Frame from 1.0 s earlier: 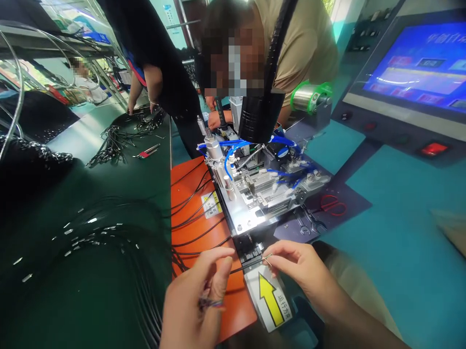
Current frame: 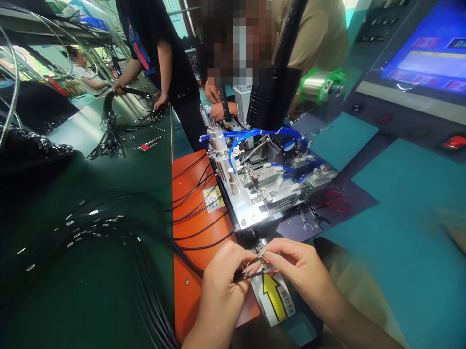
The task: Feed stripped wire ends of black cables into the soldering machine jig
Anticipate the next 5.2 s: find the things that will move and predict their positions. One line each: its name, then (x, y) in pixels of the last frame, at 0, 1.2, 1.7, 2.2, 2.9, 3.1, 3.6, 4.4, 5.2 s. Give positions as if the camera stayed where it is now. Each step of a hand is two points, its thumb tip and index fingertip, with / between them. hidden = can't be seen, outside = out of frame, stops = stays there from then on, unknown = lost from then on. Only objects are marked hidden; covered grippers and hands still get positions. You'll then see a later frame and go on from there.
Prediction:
black cable: (188, 262) (192, 259) (196, 244) (197, 240) (201, 236) (201, 236) (201, 237) (197, 238) (197, 237)
left hand: (251, 267)/(259, 269) (250, 261)/(261, 271) (248, 255)/(258, 243) (246, 259)/(249, 262) (240, 252)/(261, 241) (241, 254)/(262, 243) (236, 258)/(263, 242) (238, 254)/(247, 249) (238, 252)/(246, 249)
right hand: (264, 253)/(261, 265) (265, 248)/(264, 264) (273, 241)/(265, 249) (274, 239)/(270, 245) (270, 236)/(270, 244) (273, 239)/(270, 245) (269, 235)/(271, 244) (265, 238)/(271, 244) (274, 230)/(275, 243)

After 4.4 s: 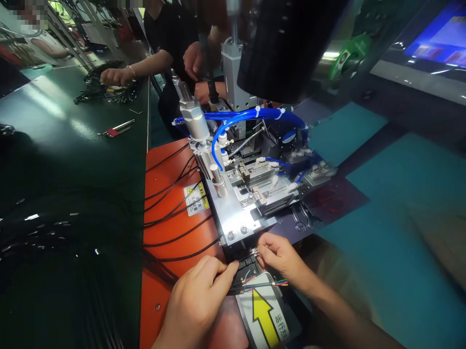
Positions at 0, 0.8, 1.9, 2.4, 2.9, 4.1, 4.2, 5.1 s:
black cable: hidden hidden (153, 283) (147, 306) (152, 312) (153, 302) stops
left hand: (222, 276)/(234, 265) (222, 274)/(233, 266) (241, 303)/(247, 311) unknown
right hand: (255, 249)/(262, 257) (266, 241)/(268, 255) (268, 296)/(269, 324) (179, 335)/(194, 346) (272, 337)/(247, 338) (254, 269)/(257, 286) (255, 269)/(256, 285) (254, 259)/(256, 276)

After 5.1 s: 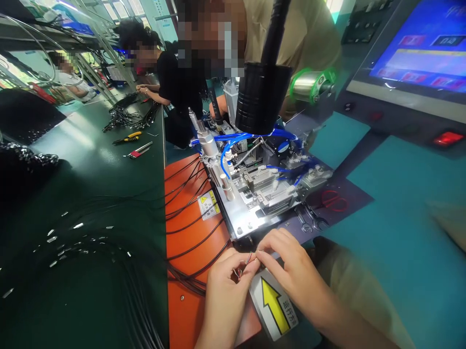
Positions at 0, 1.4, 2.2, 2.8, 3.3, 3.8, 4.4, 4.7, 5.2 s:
black cable: (186, 282) (191, 274) (190, 262) (192, 264) (190, 265) (192, 260) (190, 259) (191, 242) (191, 242)
black cable: hidden hidden hidden hidden hidden hidden hidden (179, 281) (192, 275)
left hand: (257, 258)/(264, 264) (256, 259)/(263, 268) (241, 261)/(257, 254) (231, 261)/(263, 245) (241, 259)/(267, 245) (234, 267)/(248, 262) (235, 263)/(245, 255) (231, 262)/(236, 260) (264, 275)/(273, 248)
right hand: (261, 249)/(263, 263) (267, 252)/(267, 265) (271, 243)/(268, 252) (270, 242)/(271, 252) (267, 244)/(272, 252) (266, 245)/(272, 252) (277, 238)/(281, 248) (271, 262)/(277, 274) (270, 261)/(274, 278)

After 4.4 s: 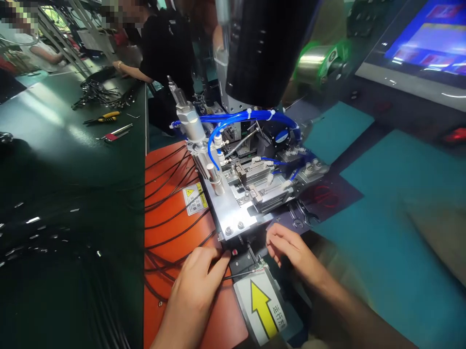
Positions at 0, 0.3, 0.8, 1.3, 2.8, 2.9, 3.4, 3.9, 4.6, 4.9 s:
black cable: (164, 269) (171, 241) stops
black cable: hidden (151, 292) (166, 288) (166, 289) (166, 289) (166, 289) (167, 288) (164, 291) (163, 288) (163, 276)
left hand: (221, 267)/(232, 257) (216, 265)/(222, 262) (253, 281)/(265, 251) (251, 277)/(263, 275) (254, 272)/(263, 268) (253, 271)/(261, 268) (252, 270)/(260, 274) (250, 273)/(253, 292) (247, 269)/(253, 276) (236, 264)/(239, 272)
right hand: (269, 238)/(272, 248) (262, 266)/(268, 280) (261, 267)/(264, 286) (261, 265)/(260, 277) (259, 265)/(260, 274) (260, 266)/(259, 272) (260, 266)/(260, 273) (257, 264)/(247, 266) (258, 257)/(256, 272) (264, 242)/(259, 252)

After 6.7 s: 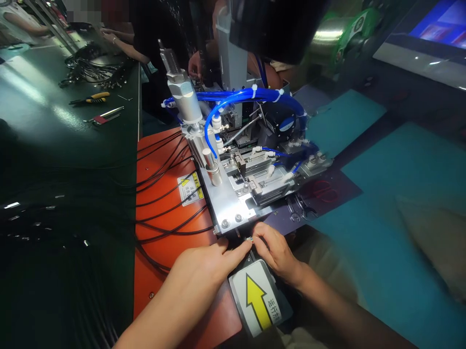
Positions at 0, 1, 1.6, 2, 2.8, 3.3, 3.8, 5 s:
black cable: (155, 264) (152, 260) (149, 259) (159, 241) stops
black cable: hidden hidden hidden (137, 260) (158, 277) (159, 261) (155, 265) (152, 269)
left hand: (220, 257)/(253, 242) (215, 264)/(229, 257) (216, 264)/(228, 258) (215, 259)/(200, 253) (233, 279)/(241, 288) (248, 267)/(254, 275) (243, 264)/(250, 260) (242, 265)/(252, 258)
right hand: (256, 239)/(256, 245) (255, 237)/(261, 249) (265, 229)/(263, 240) (268, 242)/(265, 255) (248, 285)/(247, 303) (259, 259)/(258, 271) (260, 262)/(252, 275) (247, 261)/(249, 270)

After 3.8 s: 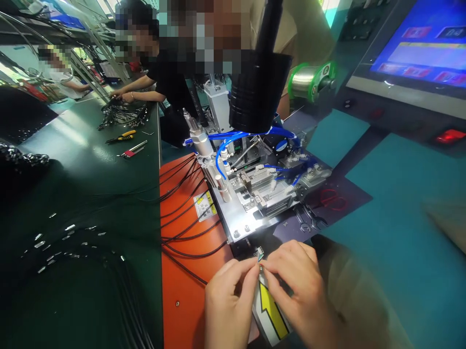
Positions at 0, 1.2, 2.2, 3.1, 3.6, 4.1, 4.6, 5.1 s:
black cable: (185, 269) (183, 272) (184, 275) (183, 261) stops
left hand: (256, 269)/(262, 265) (255, 270)/(263, 263) (253, 266)/(260, 276) (244, 263)/(249, 265) (242, 264)/(257, 252) (244, 257)/(261, 249) (241, 262)/(259, 251) (232, 271)/(244, 266)
right hand: (270, 266)/(264, 278) (258, 264)/(261, 273) (259, 258)/(257, 274) (269, 245)/(266, 255) (267, 244)/(267, 256) (267, 247)/(269, 258) (265, 246)/(272, 256) (263, 247)/(270, 256)

